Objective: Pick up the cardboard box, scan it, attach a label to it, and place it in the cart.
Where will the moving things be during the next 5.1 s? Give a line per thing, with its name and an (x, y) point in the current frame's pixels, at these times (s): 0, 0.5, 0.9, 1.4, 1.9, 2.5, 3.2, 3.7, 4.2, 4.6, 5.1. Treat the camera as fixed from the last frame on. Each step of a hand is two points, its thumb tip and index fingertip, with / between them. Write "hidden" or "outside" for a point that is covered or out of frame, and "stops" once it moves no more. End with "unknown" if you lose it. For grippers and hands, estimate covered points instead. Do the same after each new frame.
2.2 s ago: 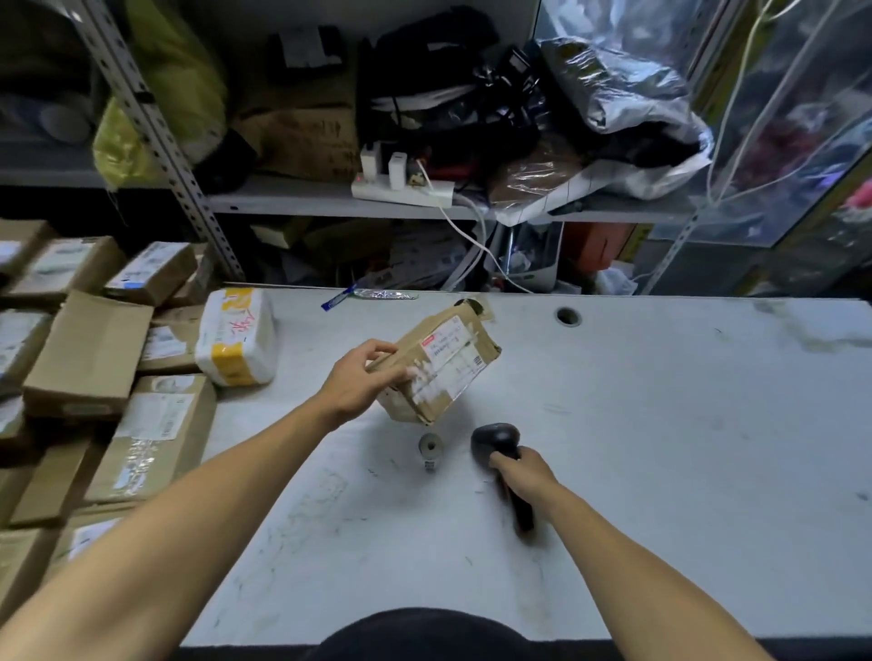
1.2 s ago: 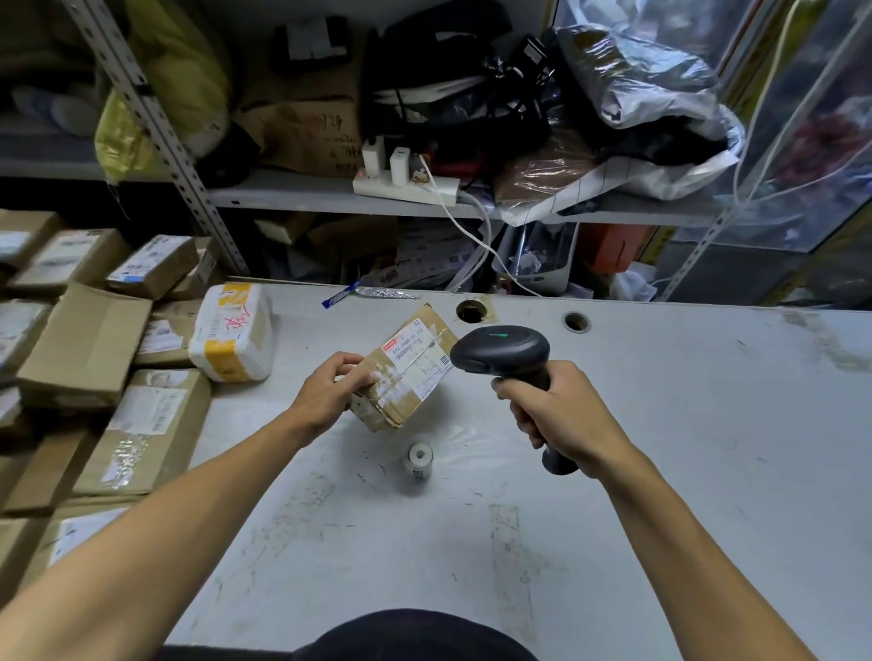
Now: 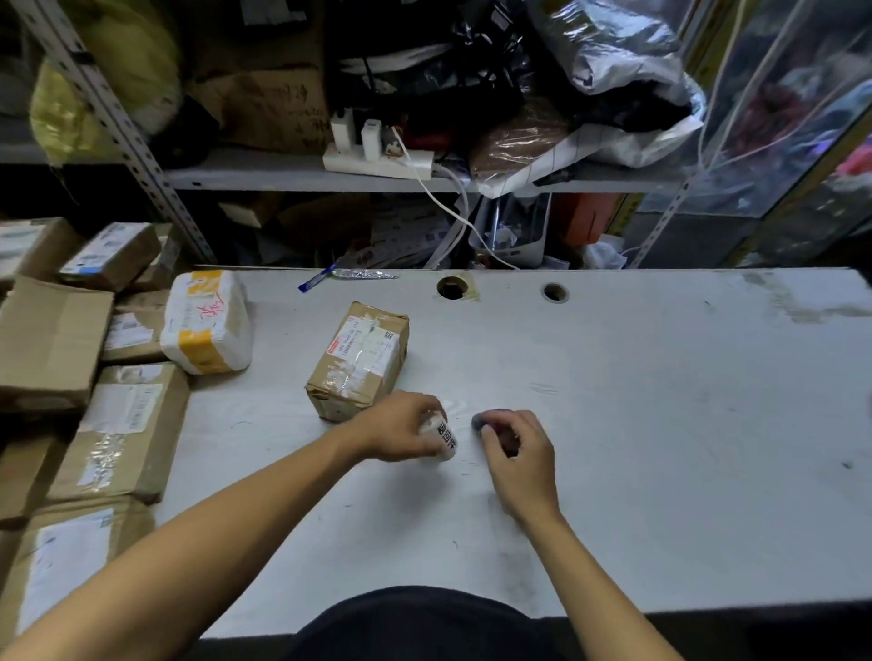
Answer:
taped cardboard box with red-marked shipping label: (358, 360) (358, 360) (358, 360) (358, 360) (358, 360) (358, 360) (358, 360) (349, 355) (498, 413) outside hidden
roll of white labels: (439, 436) (429, 399) (445, 393) (449, 381) (446, 397) (435, 488) stops
white sticker with black Chinese characters: hidden (437, 388) (443, 390) (453, 380) (452, 394) (387, 388) (362, 371) (353, 380) (469, 436) outside outside
left hand: (446, 444)/(445, 419) (428, 395)/(420, 367) (429, 380)/(430, 372) (442, 392)/(447, 374) (417, 375)/(419, 407) (375, 392)/(386, 383) (358, 382)/(344, 362) (325, 381)/(329, 361) (438, 398)/(465, 378) outside/(777, 654) unknown
right hand: (485, 430)/(481, 413) (446, 397)/(429, 400) (430, 406)/(442, 384) (454, 389)/(448, 377) (455, 396)/(442, 394) (400, 450)/(423, 423) (370, 370)/(377, 379) (383, 362)/(371, 348) (545, 423)/(583, 415) outside unknown

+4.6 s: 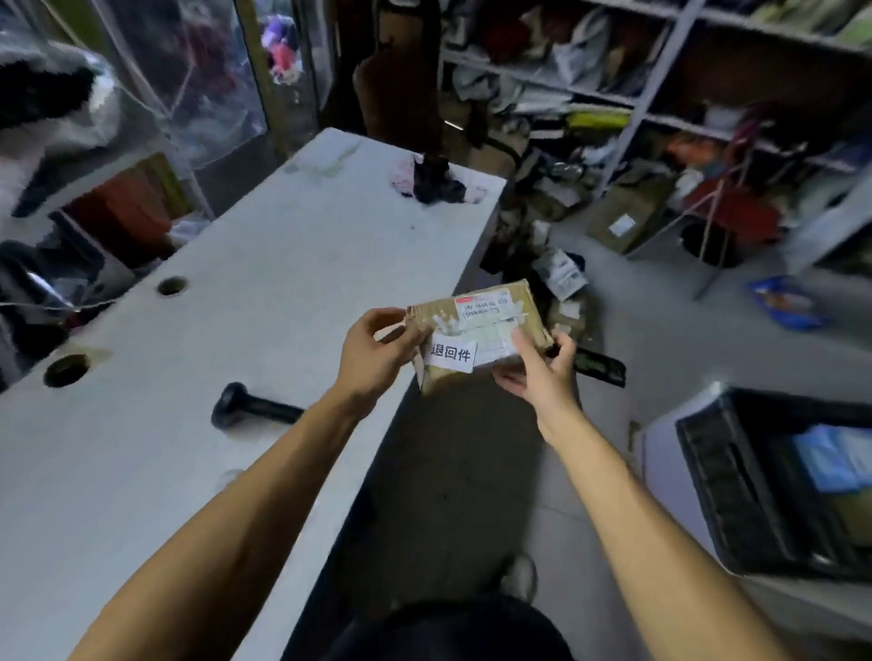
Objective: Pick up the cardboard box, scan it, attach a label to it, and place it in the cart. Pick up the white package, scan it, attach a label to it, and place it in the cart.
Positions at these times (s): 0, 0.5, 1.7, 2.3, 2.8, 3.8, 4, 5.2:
taped cardboard box with red-marked shipping label: (477, 331) (791, 414) (871, 449) (858, 447) outside hidden hidden hidden
white sticker with black Chinese characters: (451, 353) (740, 403) (835, 430) (830, 428) outside hidden hidden hidden
left hand: (428, 322)/(409, 318) (742, 373)/(749, 381) (824, 429)/(817, 429) (821, 432)/(814, 436) outside outside outside outside
right hand: (514, 333)/(539, 333) (810, 437)/(819, 450) (864, 472)/(863, 492) (834, 477)/(829, 481) outside outside outside outside

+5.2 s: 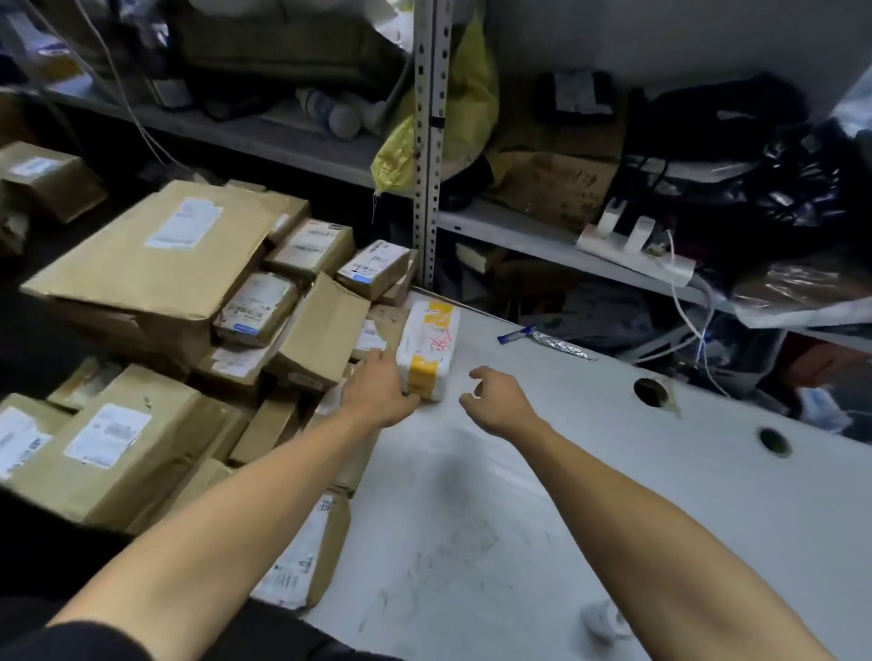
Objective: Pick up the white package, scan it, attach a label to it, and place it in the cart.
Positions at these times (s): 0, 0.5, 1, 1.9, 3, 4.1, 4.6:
black handheld barcode scanner: (700, 602) (700, 602) (700, 602) (673, 556) (680, 558) (699, 628) (699, 628)
roll of white labels: (606, 621) (606, 621) (606, 621) (606, 621) (606, 621) (629, 556) (622, 530)
white package with yellow tape: (428, 348) (433, 341) (544, 428) (543, 452) (526, 445) stops
white sticker with black Chinese characters: hidden hidden hidden hidden hidden (643, 560) (630, 533)
left hand: (419, 398)/(393, 364) (451, 379)/(400, 345) (513, 461)/(517, 385) (521, 461)/(504, 431) (509, 447)/(490, 438) (634, 552)/(625, 522) (620, 518)/(602, 497)
right hand: (465, 395)/(474, 372) (457, 363)/(461, 349) (553, 421)/(551, 433) (659, 554)/(661, 576) (678, 575)/(683, 600) (652, 572)/(639, 563) (642, 549)/(629, 532)

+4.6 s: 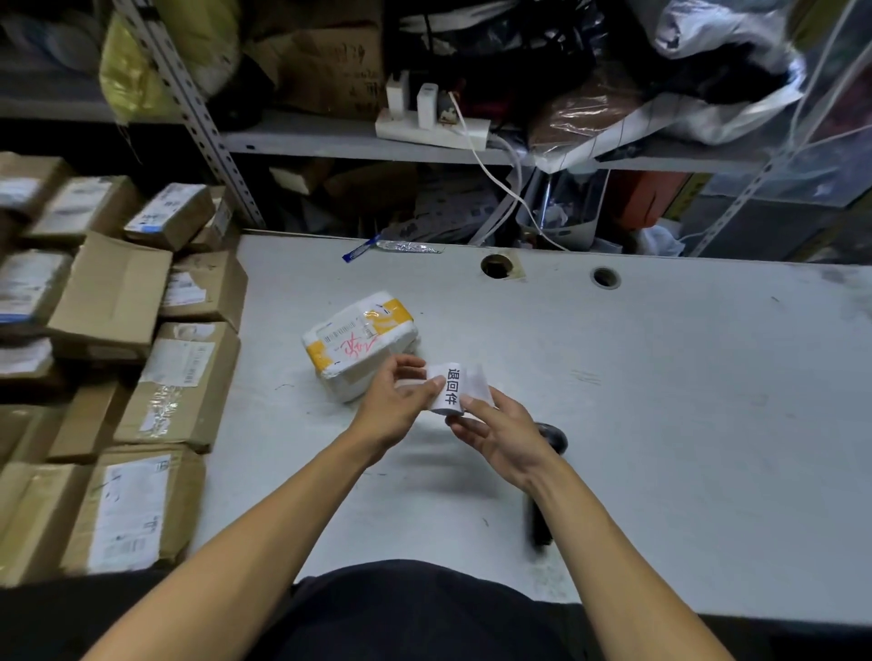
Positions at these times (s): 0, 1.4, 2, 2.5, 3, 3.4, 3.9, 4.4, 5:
roll of white labels: (454, 388) (469, 385) (466, 394) (448, 424) (444, 461) stops
white package with yellow tape: (360, 343) (360, 343) (360, 343) (360, 343) (360, 343) (360, 343) (360, 343) (375, 343) outside
white sticker with black Chinese characters: (451, 387) (473, 380) (466, 387) (399, 363) (402, 402) (388, 373) (380, 305) (390, 316) outside
left hand: (438, 377)/(426, 365) (444, 381)/(453, 378) (447, 393)/(450, 384) (377, 363)/(384, 366) (378, 396)/(397, 392) (385, 387)/(373, 359) (380, 301)/(374, 281) (367, 303)/(379, 312) (642, 648)/outside
right hand: (459, 396)/(452, 387) (466, 379)/(466, 387) (453, 387)/(458, 386) (441, 443)/(453, 419) (412, 390)/(407, 381) (400, 374)/(401, 376) (388, 320)/(392, 336) (412, 343)/(395, 352) outside

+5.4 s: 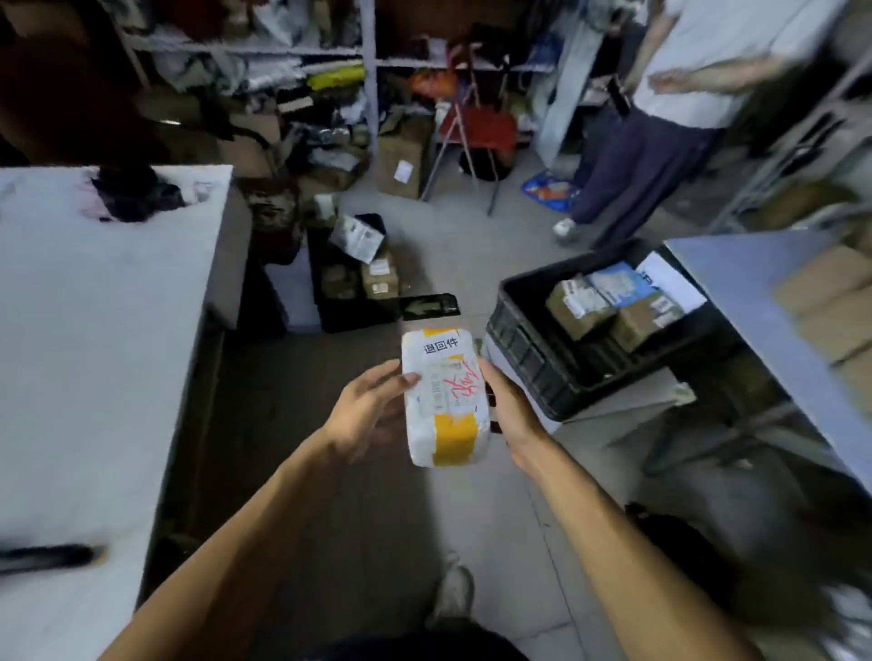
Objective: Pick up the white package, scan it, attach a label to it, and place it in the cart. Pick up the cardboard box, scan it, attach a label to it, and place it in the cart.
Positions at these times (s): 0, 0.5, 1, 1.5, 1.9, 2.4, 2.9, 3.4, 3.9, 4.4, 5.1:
white package with yellow tape: (444, 397) (576, 341) (601, 316) (604, 342) (606, 346) (601, 352) (600, 354) (596, 354) (596, 354) hidden hidden
white sticker with black Chinese characters: (440, 345) (574, 303) (614, 280) (633, 314) (624, 312) (624, 322) (625, 325) (636, 305) hidden hidden hidden
left hand: (416, 380)/(424, 374) (573, 331)/(555, 313) (602, 290)/(596, 279) (612, 310)/(615, 315) (607, 320)/(602, 322) (598, 328)/(600, 318) (594, 330)/(595, 325) (600, 292)/(607, 286) (444, 257)/(431, 259) outside outside
right hand: (480, 362)/(457, 374) (611, 342)/(608, 352) (617, 309)/(613, 316) (611, 330)/(608, 336) (622, 316)/(620, 341) (608, 330)/(603, 345) (606, 339)/(603, 349) (616, 306)/(614, 314) (459, 247)/(452, 240) (109, 644)/(69, 631) outside

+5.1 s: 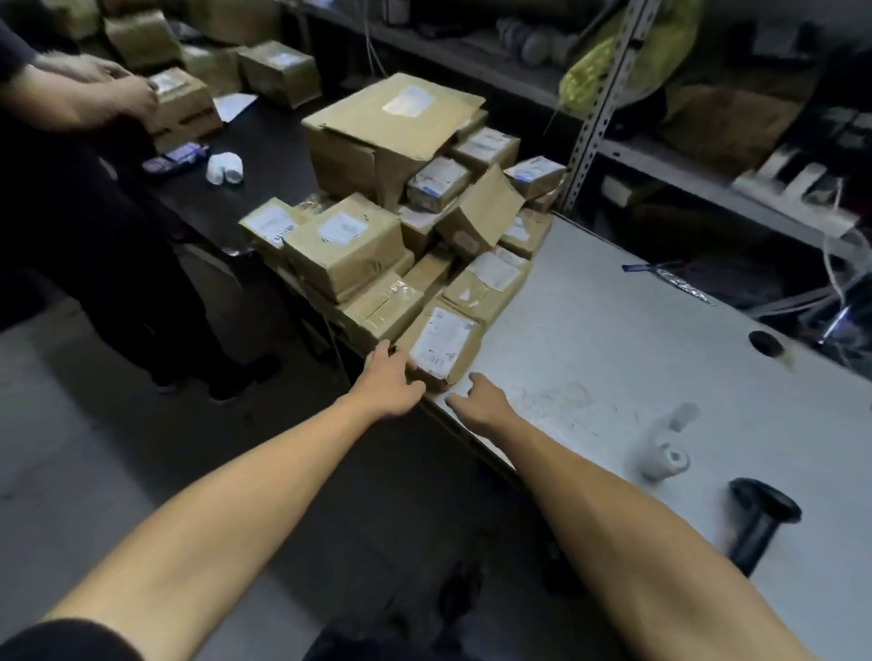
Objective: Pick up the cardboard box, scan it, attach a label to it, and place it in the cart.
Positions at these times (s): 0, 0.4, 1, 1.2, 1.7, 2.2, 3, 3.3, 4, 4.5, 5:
black handheld barcode scanner: (760, 515) (760, 515) (760, 515) (760, 515) (766, 502) (727, 302) (754, 492) (740, 508) (765, 489) stops
roll of white labels: (664, 461) (664, 461) (664, 461) (664, 461) (664, 461) (664, 461) (664, 461) (666, 456) (682, 411) (692, 416) (696, 419)
squarish cardboard box with large white shipping label: (441, 345) (464, 356) (626, 386) (641, 361) (651, 365) (622, 329) stops
left hand: (418, 383)/(412, 365) (447, 371)/(438, 375) (621, 375)/(607, 362) (652, 362)/(613, 355) (659, 363)/(617, 357) (624, 330)/(593, 322) (652, 446)/(693, 418) (677, 453)/(684, 441) (675, 399)/(696, 385) (694, 413)/(704, 397) (692, 398)/(697, 392)
right hand: (446, 390)/(464, 373) (488, 351)/(499, 353) (682, 331)/(687, 339) (791, 438)/(819, 461) (745, 495)/(739, 505) (708, 306)/(707, 336) (741, 481)/(732, 503) (728, 506)/(742, 525) (695, 412)/(687, 413) (712, 405)/(699, 413) (703, 411)/(695, 413)

